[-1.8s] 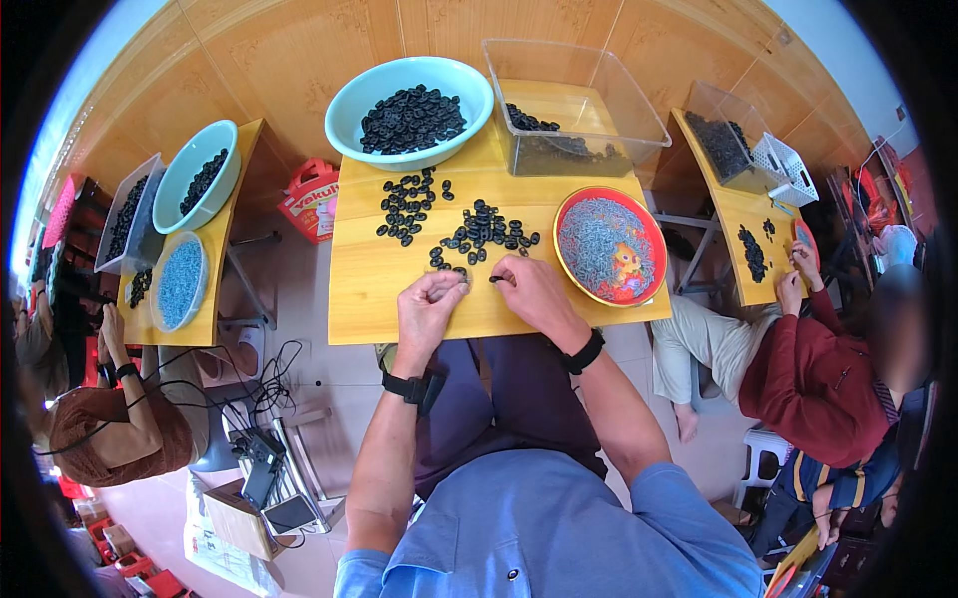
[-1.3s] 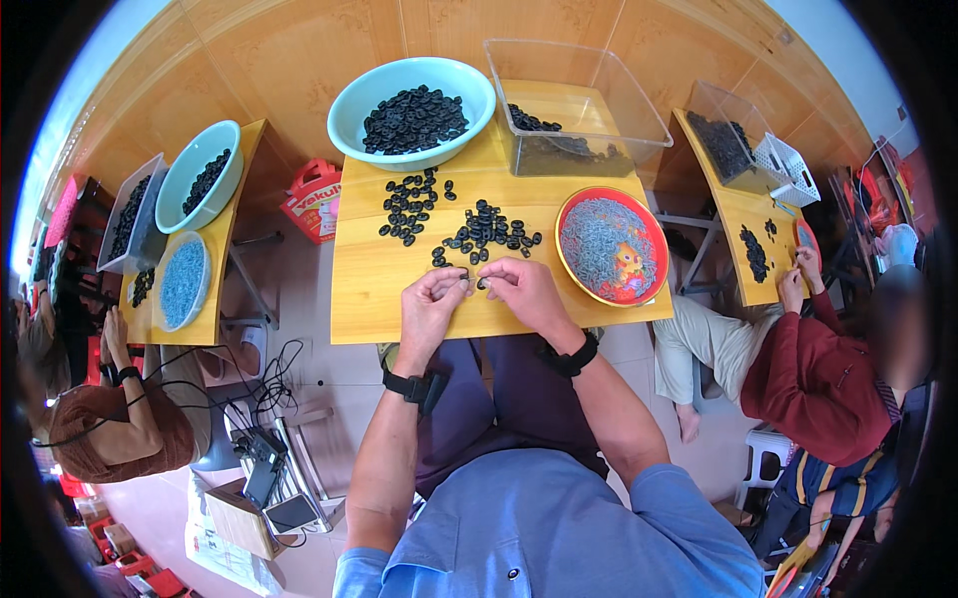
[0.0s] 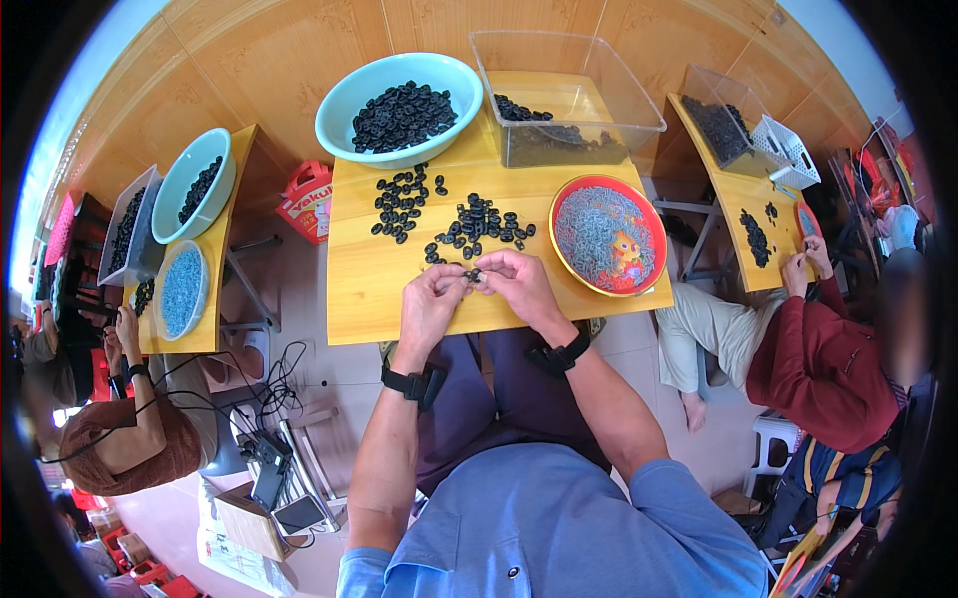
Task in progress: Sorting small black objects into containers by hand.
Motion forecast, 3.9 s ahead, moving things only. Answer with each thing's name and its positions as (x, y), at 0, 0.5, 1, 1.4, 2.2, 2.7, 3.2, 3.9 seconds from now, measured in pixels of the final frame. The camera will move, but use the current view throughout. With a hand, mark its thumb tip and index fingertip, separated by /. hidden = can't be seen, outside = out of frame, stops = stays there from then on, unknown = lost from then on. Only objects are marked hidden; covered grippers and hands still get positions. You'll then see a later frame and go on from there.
left hand: (463, 279)/(463, 274) (465, 278)/(466, 275) (465, 279)/(465, 276) (466, 276)/(467, 275) (465, 275)/(466, 276) (465, 277)/(467, 276) (466, 276)/(466, 275) (482, 298)/(475, 281)

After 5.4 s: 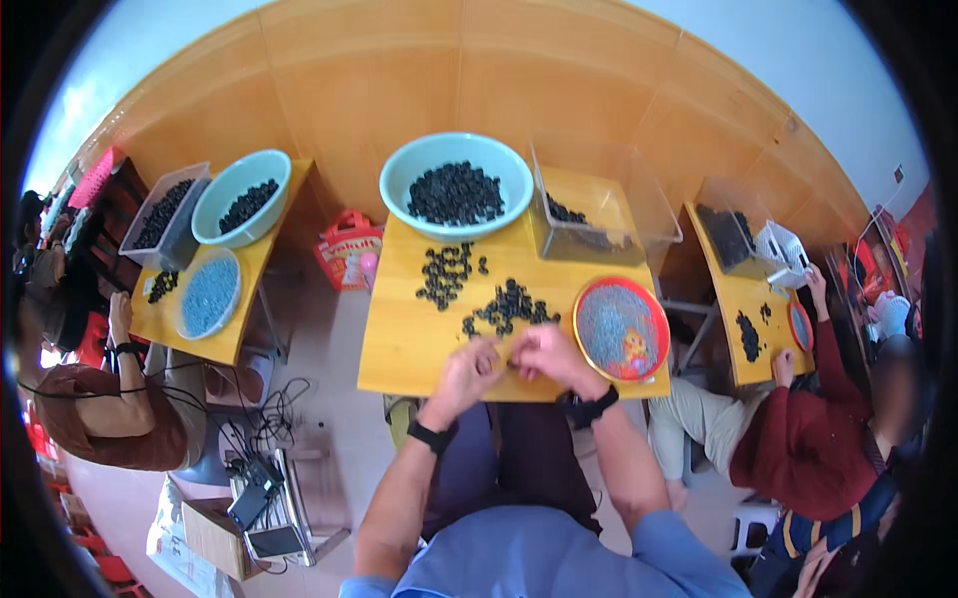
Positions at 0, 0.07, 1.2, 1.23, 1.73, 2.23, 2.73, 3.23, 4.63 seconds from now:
small black oval piece: hidden hidden (504, 358) (504, 358) (506, 360) (488, 357) stops
small black oval piece: hidden hidden (526, 341) (526, 341) (517, 344) (507, 347) (496, 350) stops
left hand: (500, 369)/(492, 346) (490, 359)/(483, 335) (490, 358)/(490, 350) (493, 360)/(493, 351) (500, 364)/(498, 352) (485, 362)/(486, 355) stops
right hand: (510, 353)/(511, 352) (517, 327)/(514, 324) (531, 346)/(531, 340) (530, 345)/(531, 339) (512, 357)/(514, 351) (497, 357)/(495, 358) (631, 339)/(630, 339) (626, 337)/(624, 336) (546, 356)/(542, 353)

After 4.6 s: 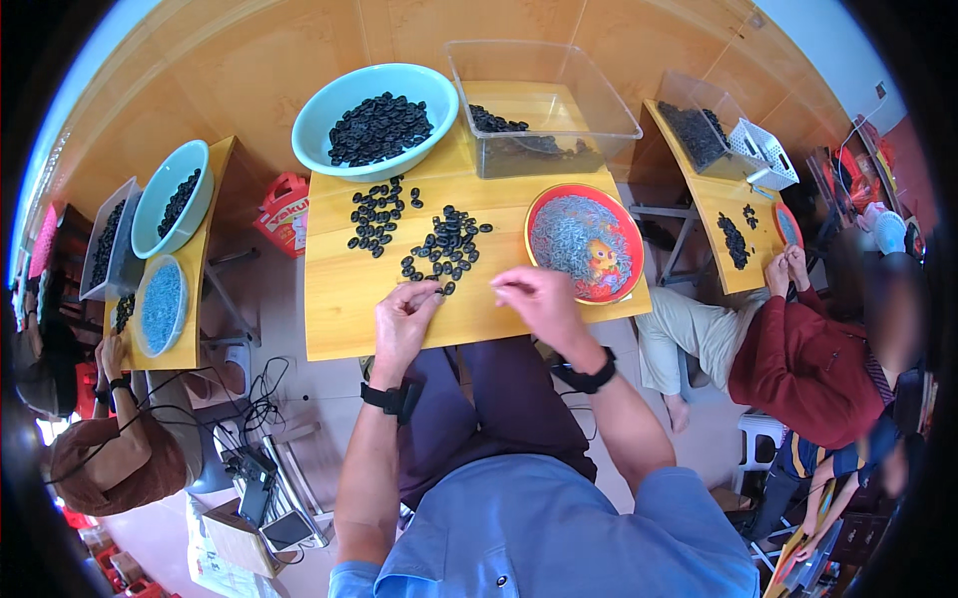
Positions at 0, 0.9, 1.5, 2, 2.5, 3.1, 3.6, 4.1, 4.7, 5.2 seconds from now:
right hand: (504, 287)/(499, 283) (456, 292)/(454, 291) (455, 294)/(454, 291) (452, 292)/(454, 293) (465, 290)/(453, 280) (456, 300)/(462, 291) (471, 284)/(460, 279) (471, 287)/(459, 275) (462, 288)/(455, 280) (462, 286)/(458, 280)

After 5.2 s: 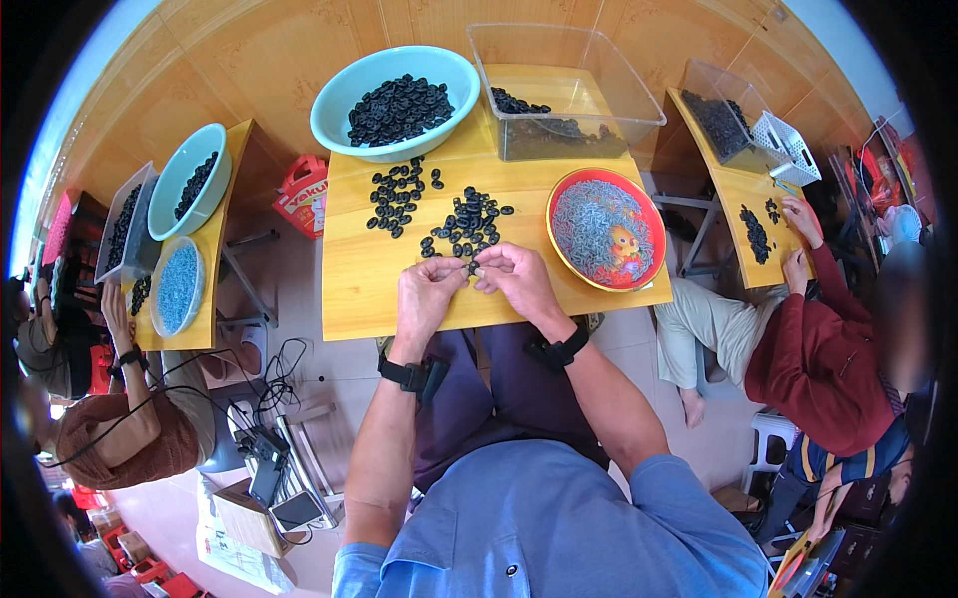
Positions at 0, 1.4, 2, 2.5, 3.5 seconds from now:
small black oval piece: (469, 268) (469, 266) (473, 281) stops
small black oval piece: (473, 268) (473, 266) (474, 281) stops
left hand: (463, 271)/(462, 267) (463, 270)/(463, 264) (479, 294)/(474, 274) stops

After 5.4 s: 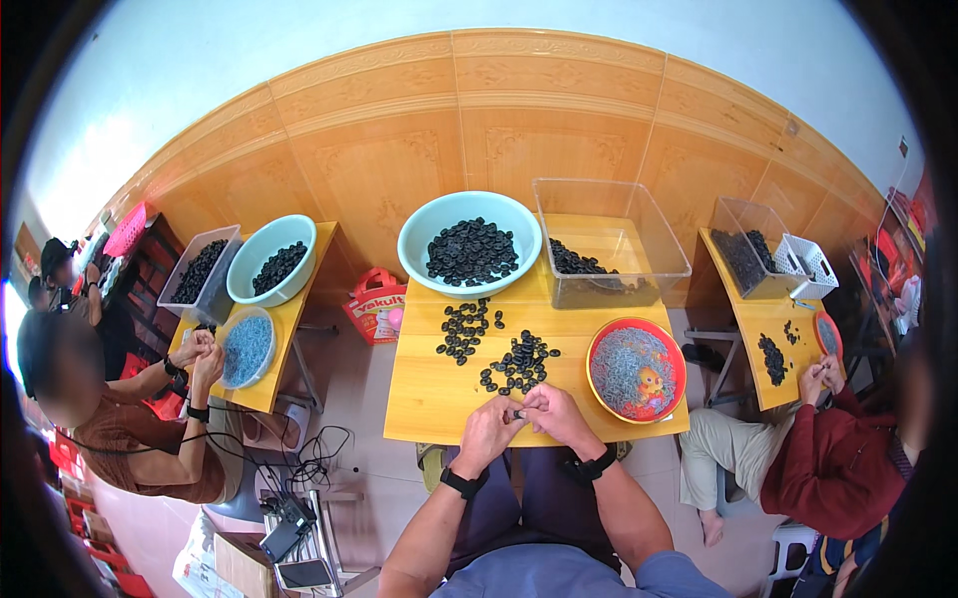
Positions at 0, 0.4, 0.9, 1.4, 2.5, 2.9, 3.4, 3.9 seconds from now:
left hand: (526, 418)/(517, 410) (526, 418)/(517, 409) (527, 417)/(521, 408) (526, 418)/(522, 408) (488, 386)/(484, 375) (490, 393)/(490, 387) (510, 406)/(508, 404) (527, 419)/(525, 415)
right hand: (523, 411)/(526, 404) (523, 412)/(526, 405) (523, 409)/(529, 402) (525, 409)/(530, 402) (546, 395)/(545, 391) (529, 402)/(528, 390) (545, 386)/(538, 376) (558, 360)/(549, 347)

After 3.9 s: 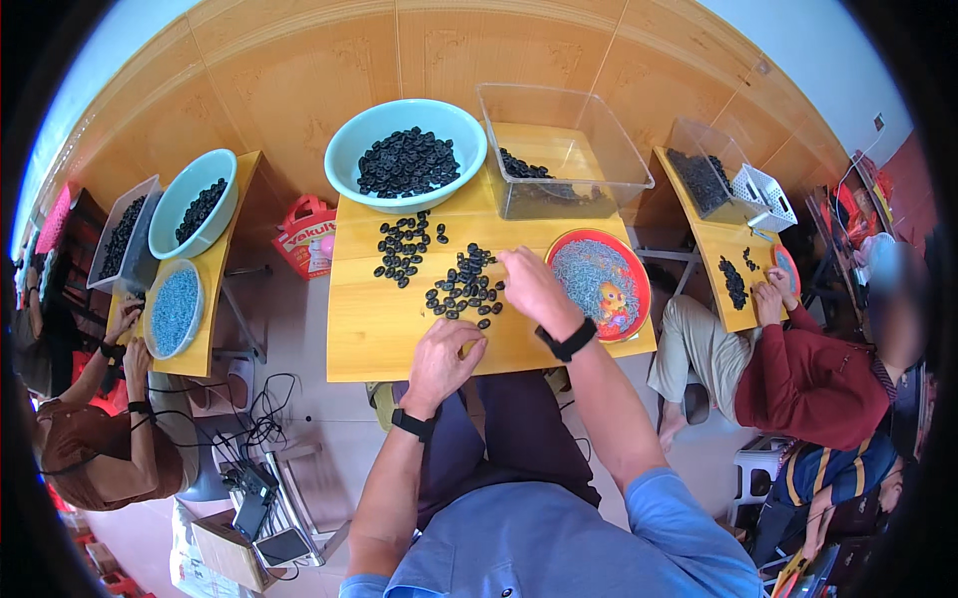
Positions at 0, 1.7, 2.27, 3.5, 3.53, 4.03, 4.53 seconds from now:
left hand: (483, 343)/(480, 339) (468, 330)/(466, 321) stops
right hand: (511, 276)/(499, 262) (499, 323)/(500, 319) (503, 323)/(503, 320) (622, 291)/(616, 288) (621, 292)/(614, 288) (608, 286)/(601, 286) (614, 285)/(613, 286)

